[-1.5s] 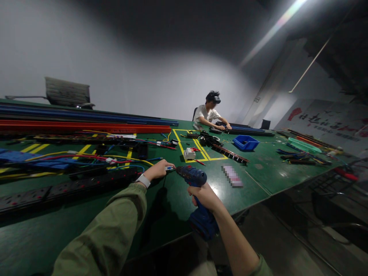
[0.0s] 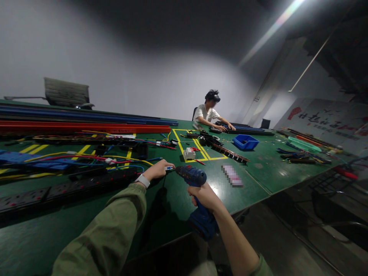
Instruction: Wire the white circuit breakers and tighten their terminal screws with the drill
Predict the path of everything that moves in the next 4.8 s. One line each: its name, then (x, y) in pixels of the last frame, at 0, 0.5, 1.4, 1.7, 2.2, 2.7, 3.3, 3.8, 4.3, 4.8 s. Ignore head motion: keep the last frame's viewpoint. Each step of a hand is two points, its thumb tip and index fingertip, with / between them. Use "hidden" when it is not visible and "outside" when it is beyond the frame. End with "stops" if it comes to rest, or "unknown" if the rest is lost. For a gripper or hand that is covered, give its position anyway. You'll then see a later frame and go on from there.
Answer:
blue cordless drill: (198, 195) (198, 196) (198, 196) (197, 196) (198, 196) (198, 196) (213, 187) (221, 176) stops
right hand: (190, 190)/(191, 190) (190, 190)/(191, 191) (190, 190)/(191, 191) (190, 190)/(191, 191) (190, 191)/(191, 191) (190, 191)/(191, 191) (205, 178)/(204, 178) (217, 168)/(215, 166) (226, 196)/(231, 189) (178, 175)/(176, 165)

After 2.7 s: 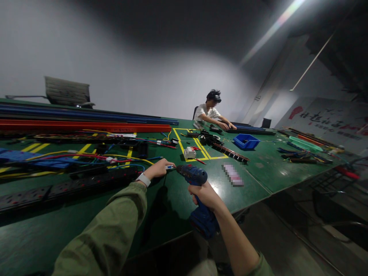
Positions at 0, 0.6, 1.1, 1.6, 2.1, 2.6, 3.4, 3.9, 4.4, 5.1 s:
blue cordless drill: (199, 195) (213, 186) (222, 176) stops
white circuit breaker: (170, 167) (169, 167) (170, 168) (170, 172) (170, 171) (169, 171) (166, 172) (161, 183) stops
long black power strip: (59, 192) (59, 192) (59, 192) (59, 192) (59, 192) (59, 192) (43, 209) (21, 232) (11, 230) (11, 230)
red wire: hidden hidden hidden (104, 158) (104, 158) (104, 158) (104, 158) (104, 158) (108, 160) (131, 123)
left hand: (166, 170)/(175, 165) (166, 170)/(175, 166) (168, 170)/(175, 167) (167, 174)/(176, 170) (170, 173)/(176, 170) (169, 175)/(172, 167) (131, 185)/(131, 172) (116, 203)/(118, 188) (128, 165)/(126, 160) (130, 126)/(131, 125)
right hand: (191, 190)/(192, 190) (205, 177)/(205, 177) (218, 167)/(216, 165) (227, 196)/(232, 188) (179, 174)/(176, 164) (169, 176)/(171, 165) (169, 175)/(171, 170) (164, 187)/(166, 181) (162, 188)/(164, 182) (161, 187)/(163, 180)

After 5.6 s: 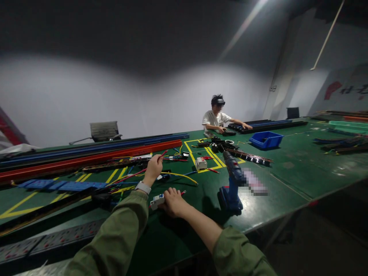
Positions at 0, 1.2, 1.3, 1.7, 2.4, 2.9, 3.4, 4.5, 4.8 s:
white circuit breaker: (158, 201) (161, 203) (168, 175) stops
long black power strip: (55, 242) (55, 242) (55, 242) (72, 237) (77, 211) (91, 210) stops
red wire: (159, 158) (164, 173) (163, 173) (164, 174) (157, 171) (154, 164) (165, 173) (170, 178) (169, 177)
left hand: (162, 157)/(164, 157) (171, 173)/(173, 172) (172, 173)/(173, 173) (172, 174)/(173, 175) (166, 170)/(167, 171) (163, 164)/(164, 165) (174, 174)/(174, 175) (176, 181)/(175, 180) (176, 178)/(177, 179)
right hand: (162, 205)/(166, 197) (163, 210)/(164, 196) (157, 217)/(157, 206) (84, 240)/(95, 225) (93, 210)/(100, 201) (165, 196)/(171, 184) (178, 183)/(174, 178) (185, 178)/(185, 174) (184, 178)/(182, 173)

